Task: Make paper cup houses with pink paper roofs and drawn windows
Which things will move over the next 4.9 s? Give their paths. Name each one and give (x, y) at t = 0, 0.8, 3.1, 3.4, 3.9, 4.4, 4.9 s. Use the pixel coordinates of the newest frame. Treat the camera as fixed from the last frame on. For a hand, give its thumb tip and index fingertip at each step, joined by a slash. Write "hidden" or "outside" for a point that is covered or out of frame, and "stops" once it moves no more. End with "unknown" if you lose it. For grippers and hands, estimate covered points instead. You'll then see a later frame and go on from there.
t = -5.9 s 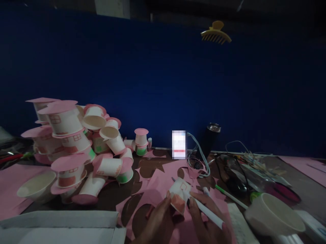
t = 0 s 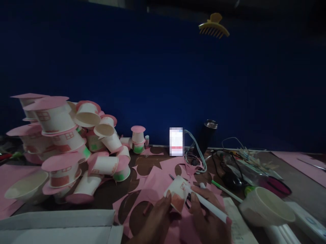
white marker with pink end: (209, 206) (206, 204) (200, 194) (213, 208) (209, 209) (205, 208) (204, 206)
right hand: (194, 196)/(192, 190) (192, 195)/(189, 190) (197, 188)/(193, 177) (200, 197)/(199, 183) (193, 200)/(188, 191) (191, 200)/(186, 192) (190, 199)/(186, 191)

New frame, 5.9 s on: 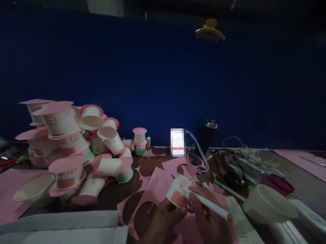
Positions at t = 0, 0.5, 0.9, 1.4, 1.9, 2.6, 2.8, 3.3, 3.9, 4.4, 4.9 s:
white marker with pink end: (208, 203) (208, 204) (209, 203) (210, 204) (211, 204) (212, 204) (211, 203) (210, 203) (215, 205) (210, 206) (208, 205)
left hand: (188, 206)/(192, 202) (189, 206)/(191, 199) (188, 208)/(190, 200) (188, 207)/(189, 200) (187, 207)/(186, 201) (187, 207)/(188, 194) (189, 207)/(190, 196) (187, 206)/(188, 196) (186, 204)/(186, 195) (189, 206)/(190, 194) (189, 207)/(190, 197)
right hand: (193, 197)/(189, 190) (194, 197)/(190, 191) (194, 197)/(190, 192) (195, 196)/(190, 191) (195, 197)/(190, 190) (196, 196)/(192, 188) (195, 196)/(191, 188) (195, 196)/(191, 189) (199, 197)/(196, 187) (195, 198)/(191, 188) (193, 198)/(189, 190)

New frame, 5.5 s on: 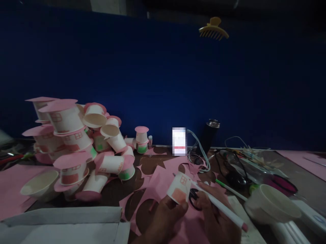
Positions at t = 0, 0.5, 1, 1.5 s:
left hand: (190, 203)/(190, 192) (189, 203)/(187, 198) stops

